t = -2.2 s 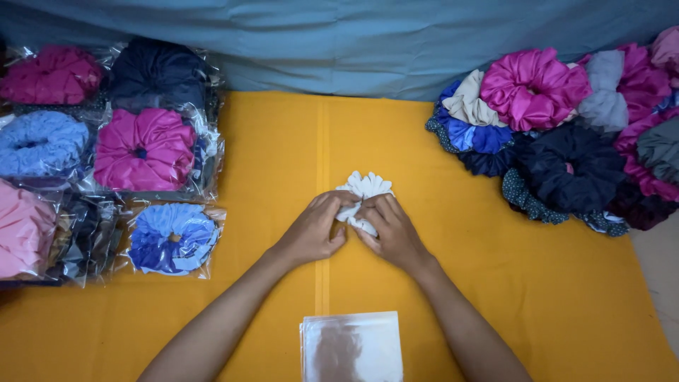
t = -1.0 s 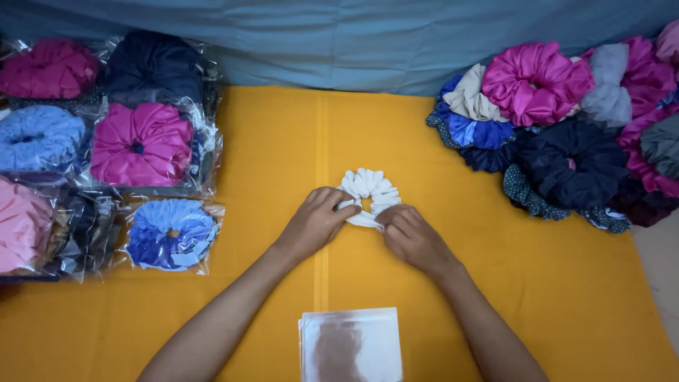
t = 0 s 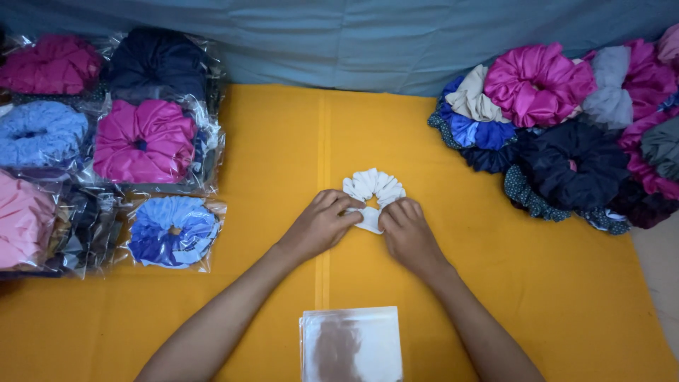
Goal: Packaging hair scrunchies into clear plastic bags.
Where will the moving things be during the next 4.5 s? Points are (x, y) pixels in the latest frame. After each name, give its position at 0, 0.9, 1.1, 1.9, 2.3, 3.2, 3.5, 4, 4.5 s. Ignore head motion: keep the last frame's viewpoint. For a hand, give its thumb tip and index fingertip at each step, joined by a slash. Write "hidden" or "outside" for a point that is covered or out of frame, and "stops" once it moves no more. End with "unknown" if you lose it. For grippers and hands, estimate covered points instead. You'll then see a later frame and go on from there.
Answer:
left hand: (354, 218)/(361, 219) (359, 224)/(361, 223) (359, 229)/(358, 221) (365, 235)/(357, 225) (350, 221)/(358, 219) (359, 227)/(361, 225) (356, 235)/(358, 222) (358, 218)/(357, 217) (353, 218)/(354, 212)
right hand: (387, 228)/(386, 230) (384, 235)/(381, 224) (357, 237)/(369, 219) (370, 232)/(372, 221) (398, 230)/(396, 227) (381, 233)/(388, 222) (370, 228)/(370, 225) (390, 232)/(391, 224) (384, 224)/(381, 217)

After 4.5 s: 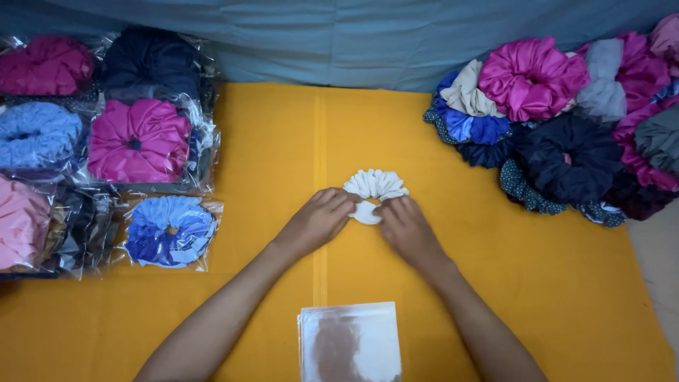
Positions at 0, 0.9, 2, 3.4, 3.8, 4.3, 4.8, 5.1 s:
left hand: (351, 216)/(352, 211) (352, 218)/(357, 213) (359, 223)/(369, 226) (349, 227)/(358, 219) (352, 222)/(361, 218) (350, 223)/(354, 213) stops
right hand: (382, 222)/(378, 215) (391, 227)/(392, 227) (385, 230)/(386, 229) (369, 230)/(371, 227) (383, 232)/(389, 222) (376, 226)/(376, 222) (358, 239)/(374, 221) (371, 219)/(366, 215)

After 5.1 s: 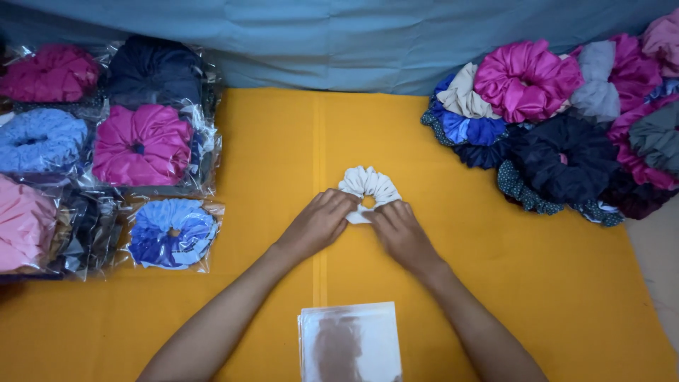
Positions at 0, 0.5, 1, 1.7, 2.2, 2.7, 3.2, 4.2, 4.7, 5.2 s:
right hand: (371, 221)/(366, 217) (363, 238)/(375, 222) (379, 226)/(382, 224) (372, 222)/(366, 210) (387, 218)/(389, 218) (373, 224)/(378, 225) (375, 229)/(373, 216) (370, 232)/(371, 215) (402, 209)/(402, 211) (387, 220)/(389, 221)

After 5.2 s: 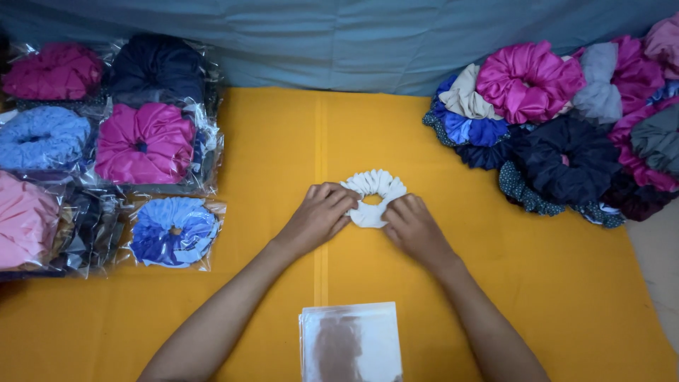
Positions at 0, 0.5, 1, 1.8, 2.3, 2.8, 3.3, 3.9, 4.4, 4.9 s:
left hand: (354, 219)/(352, 209) (350, 217)/(357, 205) (351, 214)/(359, 210) (352, 223)/(357, 217) (358, 215)/(364, 203) (354, 216)/(361, 209) (357, 220)/(363, 219) (357, 226)/(364, 226) (358, 227)/(366, 222) (339, 324)/(355, 299)
right hand: (387, 219)/(389, 220) (360, 231)/(368, 213) (395, 221)/(394, 217) (387, 227)/(381, 221) (396, 207)/(388, 201) (394, 210)/(383, 193) (397, 234)/(381, 214) (390, 232)/(382, 224) (393, 235)/(389, 226) (375, 323)/(370, 305)

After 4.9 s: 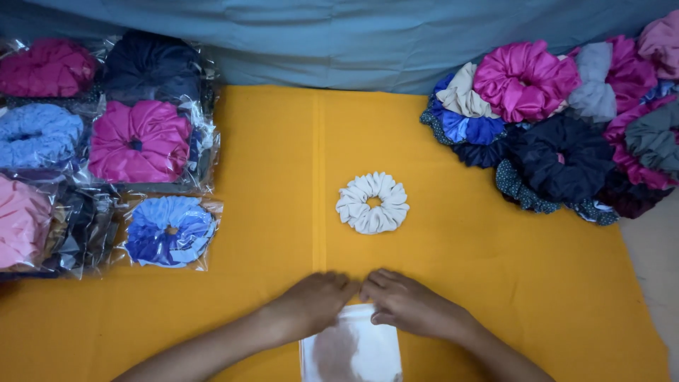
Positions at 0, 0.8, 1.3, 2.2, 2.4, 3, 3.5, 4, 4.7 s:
white scrunchie: (372, 203) (372, 203) (368, 208) (435, 224) (445, 222) (362, 250) (360, 247) (361, 252) (355, 250)
clear plastic bag: (350, 342) (348, 330) (353, 254) (356, 202) (356, 201) (350, 199) stops
left hand: (337, 323)/(352, 297) (342, 291)/(341, 294) (338, 214)/(340, 207) (332, 174)/(343, 171) (336, 181)/(346, 172) (344, 231)/(338, 229) (344, 223)/(347, 224) (348, 231)/(362, 215) (345, 236)/(366, 222)
right hand: (372, 322)/(368, 304) (381, 264)/(380, 261) (367, 207)/(349, 208) (440, 219)/(419, 208) (452, 218)/(434, 206) (368, 243)/(343, 247) (369, 257)/(355, 238) (362, 275)/(347, 250) (354, 274)/(339, 247)

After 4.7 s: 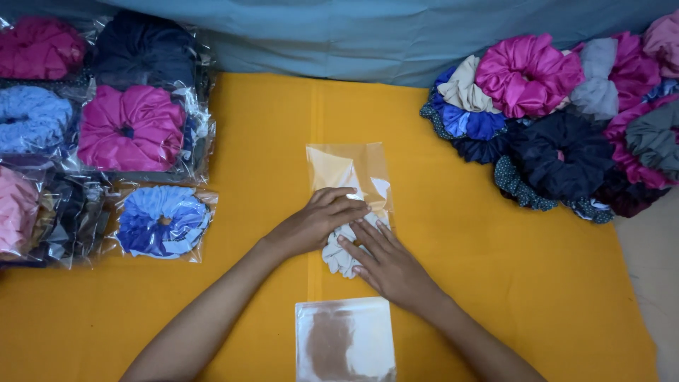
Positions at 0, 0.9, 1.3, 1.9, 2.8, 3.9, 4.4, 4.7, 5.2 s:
white scrunchie: (354, 244) (364, 216) (361, 202) (359, 198) (351, 170) (354, 166) stops
left hand: (344, 229)/(367, 216) (330, 220)/(371, 197) (329, 225)/(368, 197) (328, 223)/(330, 188) (326, 228)/(335, 190) (357, 166)/(361, 150) (356, 175)/(365, 152) (361, 187)/(369, 156) (370, 189)/(381, 162)
right hand: (353, 267)/(338, 240) (358, 230)/(353, 208) (350, 220)/(347, 200) (346, 219)/(342, 193) (336, 197)/(334, 173) (333, 196)/(330, 160) (342, 210)/(348, 187) (345, 212)/(348, 191) (338, 209)/(342, 202)

